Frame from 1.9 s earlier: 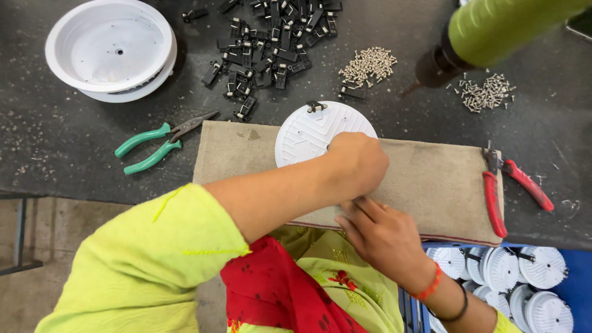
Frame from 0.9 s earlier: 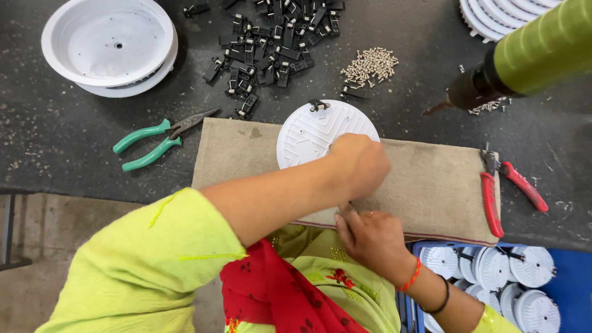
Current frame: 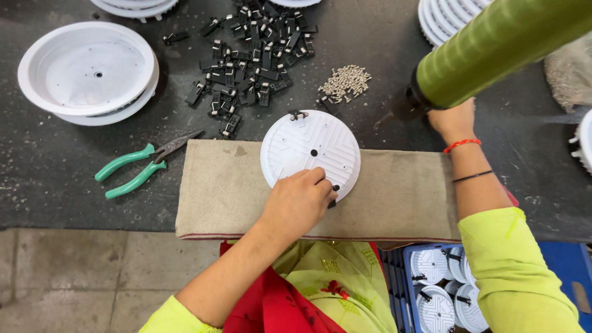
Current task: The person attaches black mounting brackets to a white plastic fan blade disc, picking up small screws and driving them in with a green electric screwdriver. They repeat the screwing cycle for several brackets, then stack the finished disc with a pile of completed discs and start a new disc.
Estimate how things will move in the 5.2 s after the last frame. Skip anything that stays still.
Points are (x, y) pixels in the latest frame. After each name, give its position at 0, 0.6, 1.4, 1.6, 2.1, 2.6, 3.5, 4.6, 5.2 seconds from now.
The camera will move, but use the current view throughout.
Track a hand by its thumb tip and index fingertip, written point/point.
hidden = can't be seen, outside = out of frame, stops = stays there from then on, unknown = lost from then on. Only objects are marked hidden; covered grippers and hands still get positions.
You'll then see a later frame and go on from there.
green electric screwdriver: (490, 54) (490, 54) (490, 54) (490, 54) (433, 154) (430, 170) (403, 147) (448, 156) (418, 158)
right hand: (426, 89)/(429, 71) (344, 189)/(342, 181) (349, 197)/(338, 185) (400, 175)/(409, 157) (437, 137)/(455, 119) (422, 153)/(448, 137) (399, 149)/(413, 125) (568, 206)/(461, 147) (541, 208)/(439, 152)

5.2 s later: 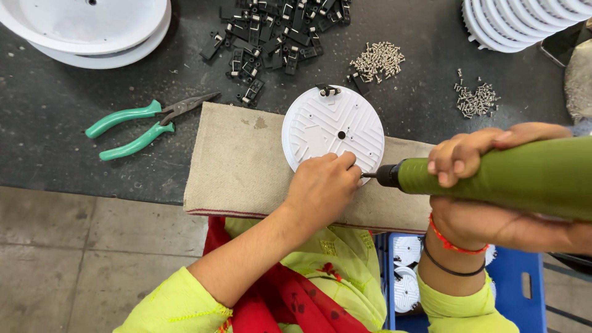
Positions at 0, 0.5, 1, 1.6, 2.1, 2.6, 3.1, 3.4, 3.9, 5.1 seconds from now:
green electric screwdriver: (490, 174) (512, 155) outside outside outside outside (573, 143) (504, 178) (480, 183) (480, 160)
left hand: (357, 182)/(349, 182) (344, 196)/(347, 157) (352, 196)/(344, 157) (351, 194)/(344, 155) (352, 195)/(345, 156) (350, 192)/(348, 156) (360, 192)/(345, 155) (363, 188)/(345, 154) (365, 187)/(348, 153) (361, 188)/(351, 157)
right hand: outside/(496, 165) outside/(510, 142) (566, 130)/(521, 100) (449, 85)/(455, 71) (398, 164)/(392, 153) (358, 185)/(358, 178) (565, 171)/outside (508, 165)/(525, 150) (460, 174)/(474, 161) (436, 158)/(454, 144)

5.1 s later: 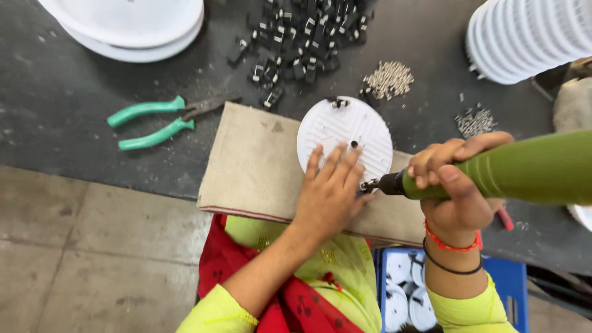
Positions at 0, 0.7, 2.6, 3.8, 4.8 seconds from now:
white ribbed plastic disc: (345, 144) (354, 196) outside hidden hidden
green electric screwdriver: (500, 172) outside (556, 120) stops
left hand: (369, 198)/(362, 167) (343, 254)/(361, 237) (312, 165)/(308, 152) (328, 187)/(322, 173) outside
right hand: (454, 170)/(470, 157) (568, 151)/(568, 116) (568, 177)/(585, 174) (425, 160)/(427, 159) (427, 160)/(429, 162)

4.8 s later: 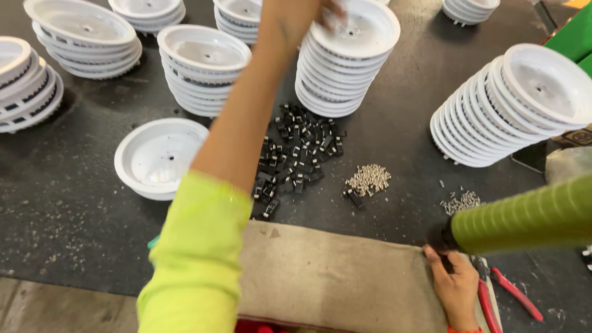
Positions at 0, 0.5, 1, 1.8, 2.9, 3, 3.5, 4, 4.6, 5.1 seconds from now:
short stack of white discs: (159, 159) (159, 159) (159, 159) (159, 159) (161, 156) (162, 153) (147, 132) (131, 106) (158, 69) (161, 63)
medium stack of white discs: (202, 70) (202, 70) (202, 70) (202, 70) (202, 70) (202, 70) (202, 71) (209, 70) (231, 49) (231, 48)
left hand: outside/(324, 3) (163, 220)/(105, 198) (170, 206)/(120, 179) (169, 205)/(118, 178) (182, 196)/(126, 161) (182, 192)/(126, 161) (168, 163)/(103, 141) (163, 135)/(97, 114) (186, 113)/(136, 70) (185, 94)/(120, 50)
right hand: (429, 250)/(433, 250) (422, 253)/(423, 246) (420, 250)/(424, 245) (419, 250)/(423, 245) (383, 213)/(376, 204) (320, 212)/(316, 193) (211, 93)/(252, 105) (221, 73)/(224, 89) (255, 46)/(243, 58) (240, 89)/(248, 93)

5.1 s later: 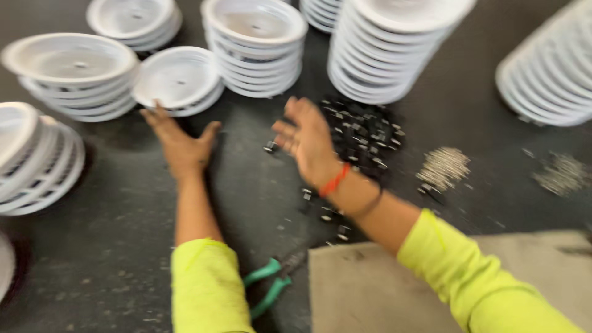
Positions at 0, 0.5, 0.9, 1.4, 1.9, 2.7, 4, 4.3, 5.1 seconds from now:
tall stack of white discs: (390, 44) (390, 44) (405, 19) (383, 20) (386, 22) (386, 22) hidden hidden hidden
tall leaning stack of white discs: (550, 69) (550, 69) (550, 69) (550, 69) outside outside (556, 140) stops
white ribbed plastic disc: outside outside outside outside outside outside (420, 167) (421, 276) (437, 265)
left hand: (224, 116)/(144, 85) (339, 110)/(262, 85) (430, 71)/(415, 13) (436, 65)/(394, 24) outside/(553, 47) outside (417, 124)/(414, 99) (451, 223)/(428, 216) (481, 291)/(434, 239)
right hand: (296, 98)/(295, 98) (558, 238)/(549, 228) (534, 234)/(527, 228) outside outside outside outside outside outside

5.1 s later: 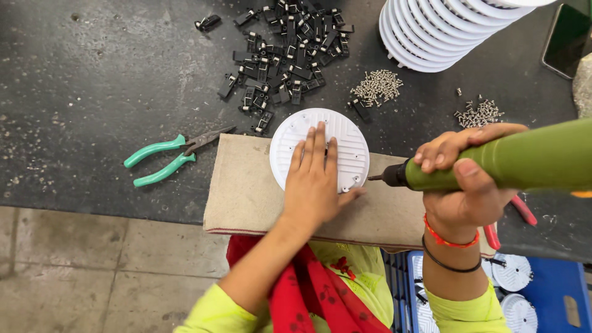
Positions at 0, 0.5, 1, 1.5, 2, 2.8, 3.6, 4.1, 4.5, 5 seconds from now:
green electric screwdriver: (504, 159) (483, 153) (470, 169) (476, 158) (550, 150) stops
black spring bracket: (264, 121) (264, 121) (264, 121) (261, 119) (257, 116) (336, 207) (338, 217) (344, 229) (343, 206) (332, 193)
left hand: (357, 191)/(328, 139) (358, 188)/(335, 142) (350, 197)/(343, 146) (280, 136)/(276, 124) (265, 124)/(265, 105) (330, 212)/(330, 202) (328, 216)/(326, 221) (336, 232)/(339, 229) (335, 194)/(328, 192) (328, 184)/(327, 165)
right hand: (467, 161)/(473, 148) (428, 153)/(438, 141) (413, 172)/(424, 158) (436, 170)/(445, 148) (350, 200)/(362, 176) (350, 212)/(349, 201) (352, 215)/(348, 210) (352, 234)/(348, 237) (331, 215)/(344, 214) (322, 204)/(341, 205)

